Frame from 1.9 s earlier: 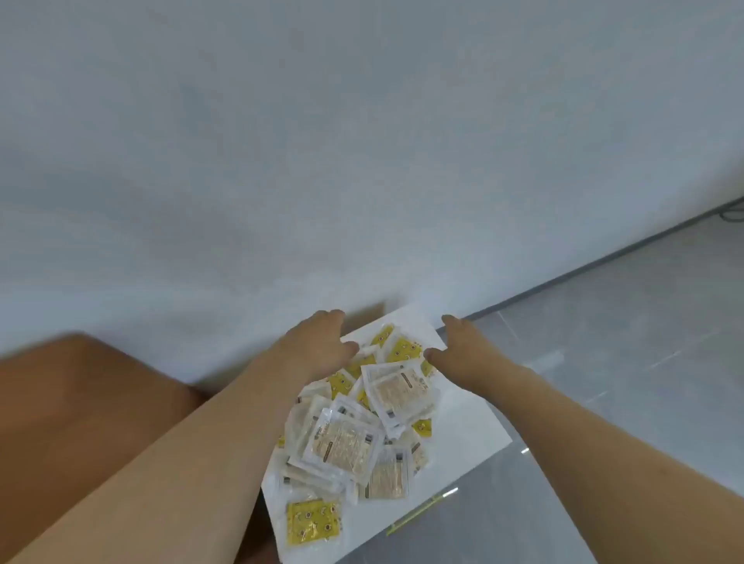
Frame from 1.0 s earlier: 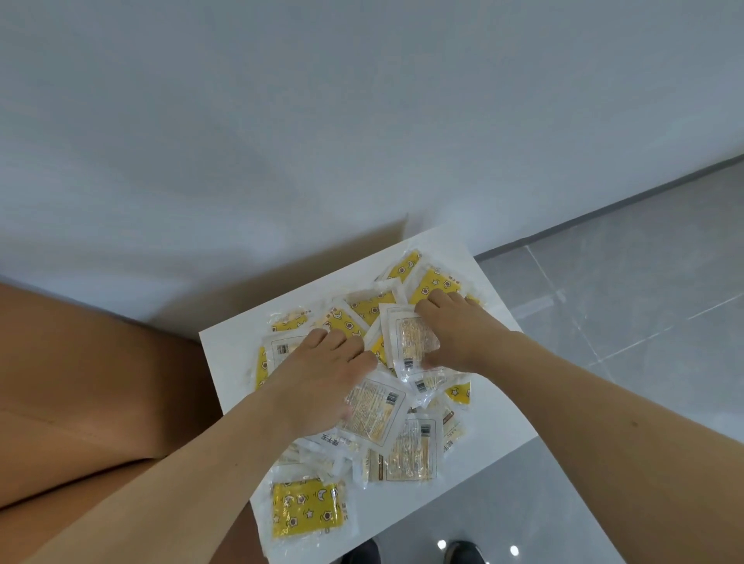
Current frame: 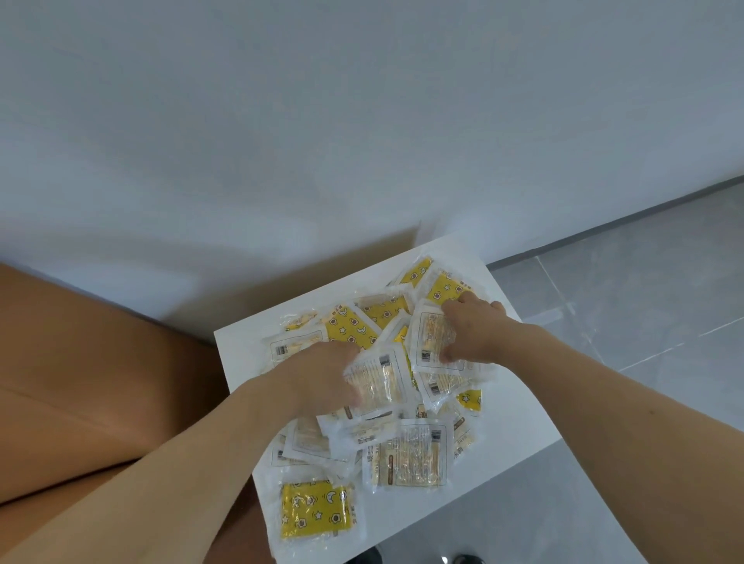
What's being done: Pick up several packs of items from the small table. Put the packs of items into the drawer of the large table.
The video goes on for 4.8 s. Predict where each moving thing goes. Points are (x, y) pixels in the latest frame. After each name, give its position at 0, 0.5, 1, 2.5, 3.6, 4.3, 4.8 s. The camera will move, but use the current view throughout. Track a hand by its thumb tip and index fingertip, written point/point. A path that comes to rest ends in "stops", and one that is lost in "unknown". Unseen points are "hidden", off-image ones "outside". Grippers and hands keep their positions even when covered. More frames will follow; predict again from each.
bunch of clear packs with beige labels: (374, 385) (365, 339) hidden hidden hidden hidden hidden
bunch of clear packs with beige labels: (432, 336) (452, 308) hidden hidden hidden hidden hidden
left hand: (361, 395)/(355, 359) (360, 345)/(358, 332) unknown
right hand: (437, 357)/(442, 316) (466, 321)/(467, 285) unknown

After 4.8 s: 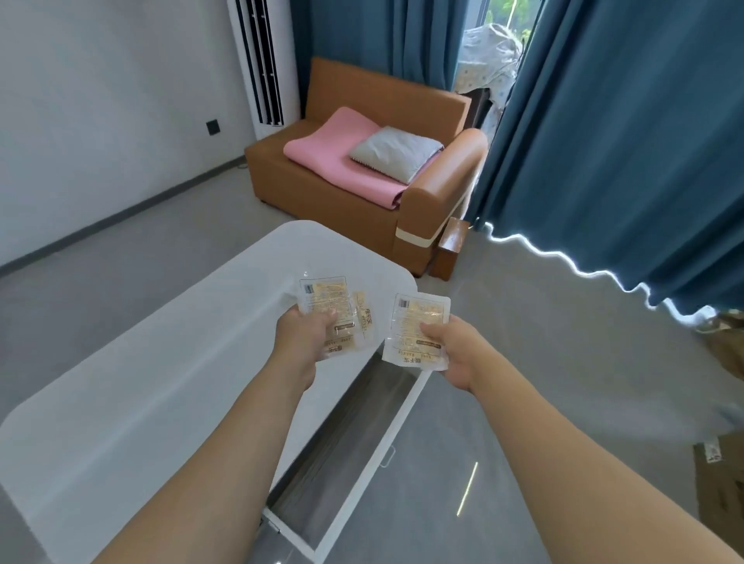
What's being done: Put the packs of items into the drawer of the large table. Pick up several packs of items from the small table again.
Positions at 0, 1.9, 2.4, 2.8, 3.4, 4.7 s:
bunch of clear packs with beige labels: (336, 314) (375, 389) (375, 388) (380, 388) (416, 380) hidden
bunch of clear packs with beige labels: (418, 330) (394, 382) (394, 382) (396, 378) (396, 378) hidden
left hand: (333, 308)/(329, 297) (371, 388)/(371, 389) (370, 390)/(355, 382) (382, 384)/(372, 378) (403, 288)/(390, 260) outside
right hand: (419, 329)/(419, 315) (392, 371)/(392, 372) (393, 370)/(390, 366) (401, 366)/(398, 362) (456, 307)/(451, 285) outside

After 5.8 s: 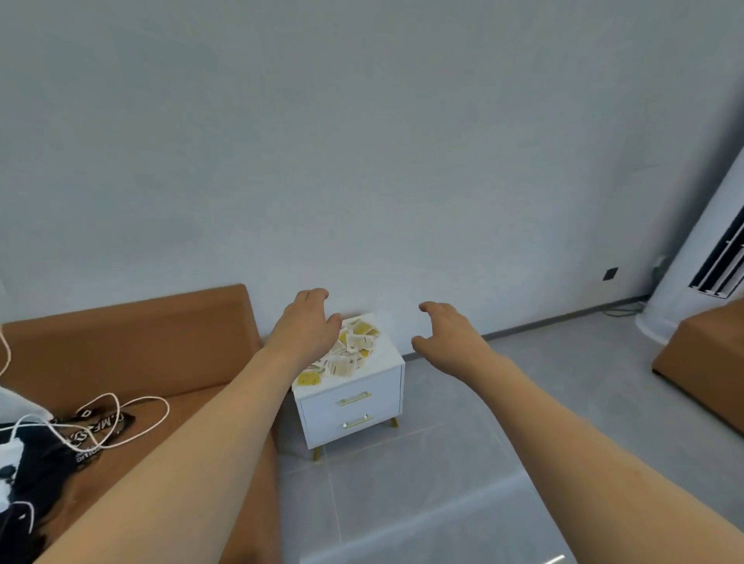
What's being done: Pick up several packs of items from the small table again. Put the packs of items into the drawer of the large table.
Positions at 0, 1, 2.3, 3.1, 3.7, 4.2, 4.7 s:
bunch of clear packs with beige labels: hidden (315, 335) (316, 354) (322, 309) (348, 233) (402, 245) (486, 288)
bunch of clear packs with beige labels: hidden (349, 324) (348, 346) (352, 303) (389, 225) (448, 247) (573, 329)
left hand: (336, 312)/(324, 290) (317, 326)/(305, 324) (321, 352)/(320, 348) (327, 306)/(326, 306) (345, 228)/(348, 227) (401, 236)/(404, 238) (486, 278)/(491, 275)
right hand: (419, 337)/(423, 303) (358, 319)/(357, 312) (349, 336)/(352, 336) (355, 297)/(355, 299) (394, 225)/(389, 224) (448, 253)/(452, 247) (572, 336)/(577, 327)

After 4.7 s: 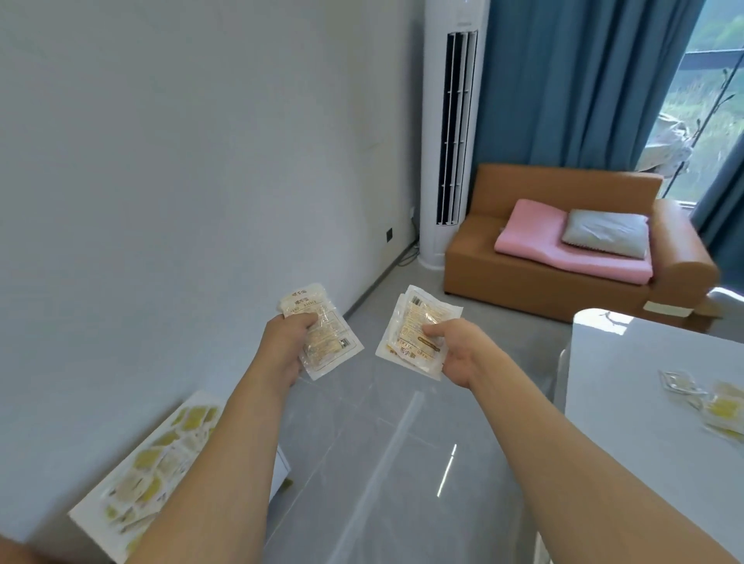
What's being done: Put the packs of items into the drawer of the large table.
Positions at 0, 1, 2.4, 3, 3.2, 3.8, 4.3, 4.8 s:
bunch of clear packs with beige labels: (321, 331) outside outside outside outside outside outside outside
bunch of clear packs with beige labels: (418, 333) outside outside outside outside outside outside outside
left hand: (315, 320)/(319, 315) (728, 377)/(693, 363) outside outside outside outside outside outside
right hand: (420, 339)/(418, 325) outside outside outside outside outside outside outside

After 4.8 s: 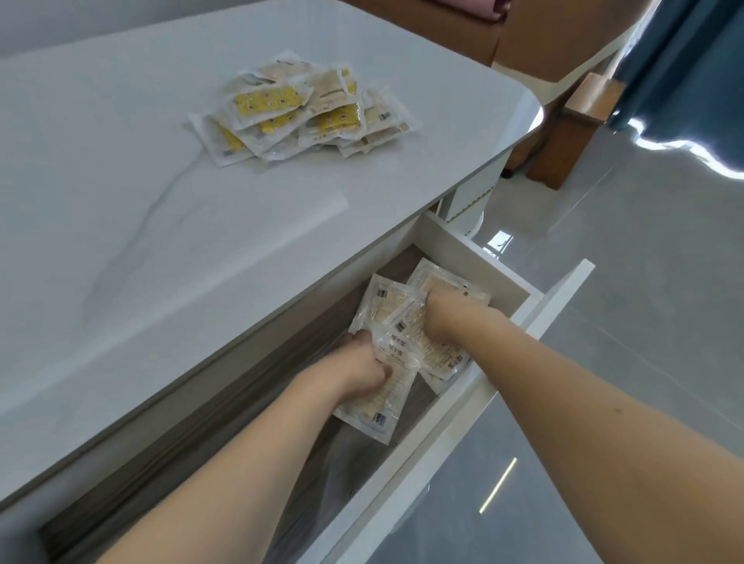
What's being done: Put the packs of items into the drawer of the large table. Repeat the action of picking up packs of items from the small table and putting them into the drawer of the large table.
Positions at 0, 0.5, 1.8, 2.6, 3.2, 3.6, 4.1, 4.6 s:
bunch of clear packs with beige labels: (435, 323) outside hidden hidden hidden hidden hidden hidden
left hand: (391, 367)/(373, 347) outside unknown
right hand: (443, 319)/(434, 314) outside unknown

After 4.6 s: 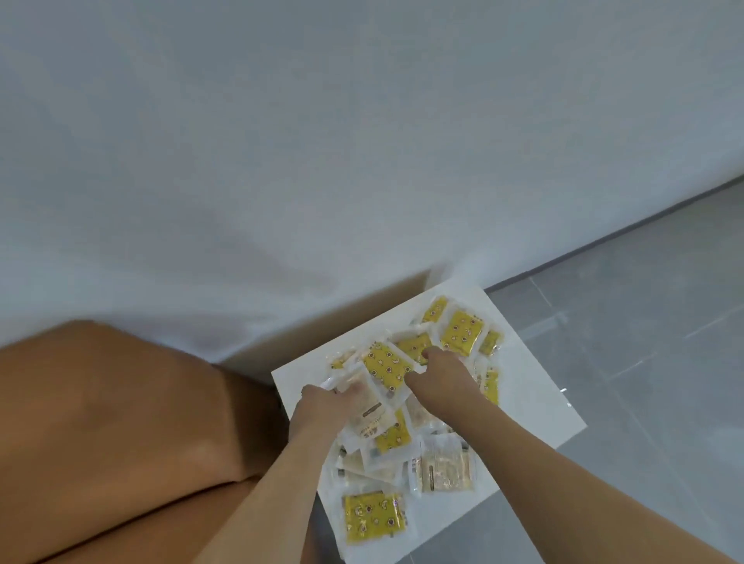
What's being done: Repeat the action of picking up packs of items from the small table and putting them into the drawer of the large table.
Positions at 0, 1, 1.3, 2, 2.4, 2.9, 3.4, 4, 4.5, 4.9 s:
clear packs with beige label and yellow back: (391, 431) (383, 425) (399, 419) (393, 423) (383, 416) (383, 422) (466, 385) hidden hidden hidden
bunch of yellow patterned packs: (386, 366) (423, 366) (491, 387) (407, 347) (403, 352) (419, 331) outside hidden hidden hidden
single clear pack with beige label: (365, 404) (340, 412) (349, 383) (349, 383) (349, 383) (349, 383) hidden hidden hidden hidden
left hand: (360, 378)/(324, 399) (351, 415)/(350, 398) (397, 426)/(367, 415) (406, 422)/(357, 406) (402, 418)/(349, 389) (395, 411)/(379, 398) (507, 364)/(450, 320) unknown
right hand: (410, 371)/(421, 350) (449, 355)/(439, 343) (500, 379)/(490, 381) (402, 331)/(405, 318) (400, 364)/(399, 324) (412, 337)/(421, 320) outside unknown

